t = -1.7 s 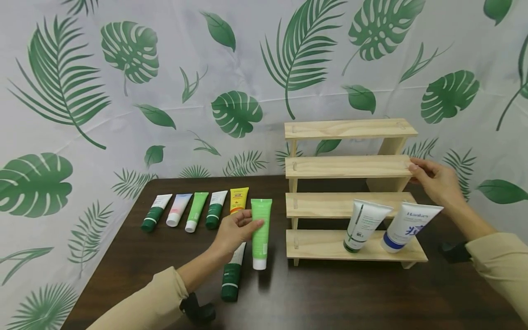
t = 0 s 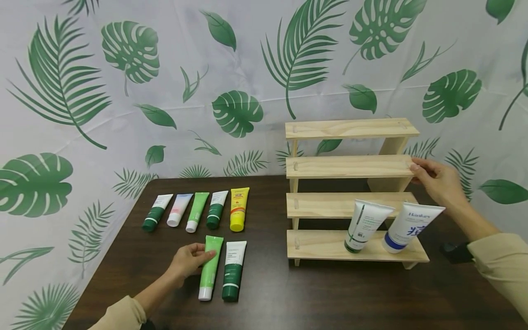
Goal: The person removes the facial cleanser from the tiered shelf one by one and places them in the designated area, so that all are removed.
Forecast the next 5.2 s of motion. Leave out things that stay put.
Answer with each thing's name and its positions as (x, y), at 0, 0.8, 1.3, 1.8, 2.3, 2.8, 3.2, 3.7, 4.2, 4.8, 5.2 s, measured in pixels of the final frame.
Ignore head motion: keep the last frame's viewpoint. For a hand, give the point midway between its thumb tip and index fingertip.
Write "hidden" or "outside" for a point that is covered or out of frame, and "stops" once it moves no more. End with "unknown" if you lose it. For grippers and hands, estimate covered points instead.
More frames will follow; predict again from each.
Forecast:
left hand: (216, 250) (217, 254) (214, 253) (211, 251) (210, 234) (250, 225) (290, 224) (327, 226) (350, 223) (365, 220) (367, 220)

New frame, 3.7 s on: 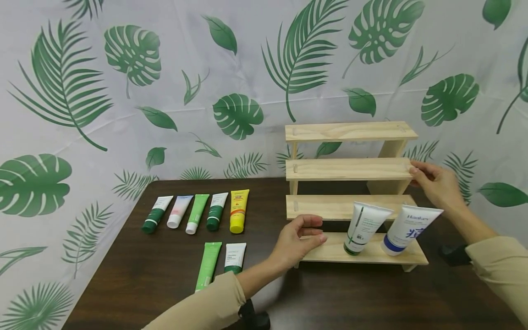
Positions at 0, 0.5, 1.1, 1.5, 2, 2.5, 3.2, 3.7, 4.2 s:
large white cleanser tube with dark green cap: (363, 229) (363, 229) (364, 229) (364, 229) (363, 230) (354, 235) (329, 245) (303, 249) (275, 251)
left hand: (327, 228) (349, 224) (364, 222) (366, 222) (365, 224) (355, 226) (330, 229) (304, 230) (277, 231)

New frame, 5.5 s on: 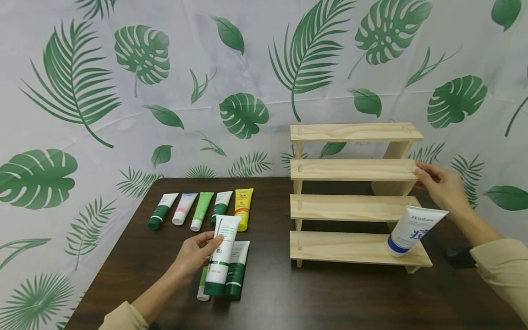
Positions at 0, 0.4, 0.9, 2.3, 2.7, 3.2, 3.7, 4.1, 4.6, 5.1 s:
large white cleanser tube with dark green cap: (221, 255) (211, 256) (201, 260) (184, 269) stops
left hand: (225, 235) (214, 237) (205, 241) (189, 250) (189, 251) (188, 252) (188, 252) (187, 251) (186, 251) (183, 248)

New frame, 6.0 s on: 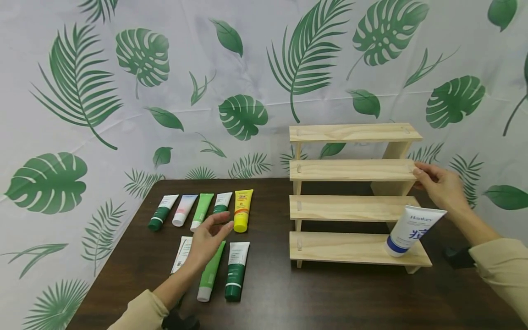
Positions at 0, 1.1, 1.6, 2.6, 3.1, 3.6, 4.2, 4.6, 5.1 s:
white and blue Hankey cleanser tube: (411, 231) (411, 231) (411, 231) (411, 231) (413, 233) (413, 233) (395, 232) (375, 232) (347, 229)
left hand: (234, 219) (339, 224) (365, 223) (403, 224) (412, 224) (414, 225) (394, 222) (376, 220) (347, 213)

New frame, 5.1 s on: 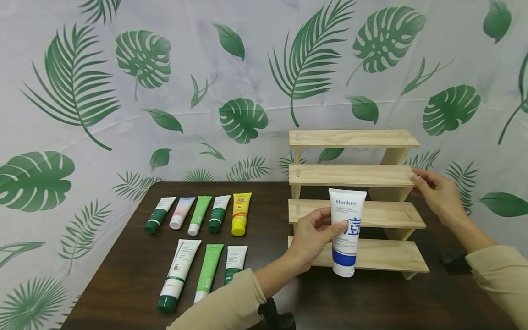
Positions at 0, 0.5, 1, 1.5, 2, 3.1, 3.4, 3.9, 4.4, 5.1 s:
white and blue Hankey cleanser tube: (346, 233) (320, 228) (295, 227) (271, 233) (255, 241) (222, 245) (211, 247) (192, 248) (170, 251) (154, 265)
left hand: (347, 218) (320, 212) (295, 211) (272, 217) (256, 224) (224, 229) (212, 230) (195, 233) (174, 236) (157, 245)

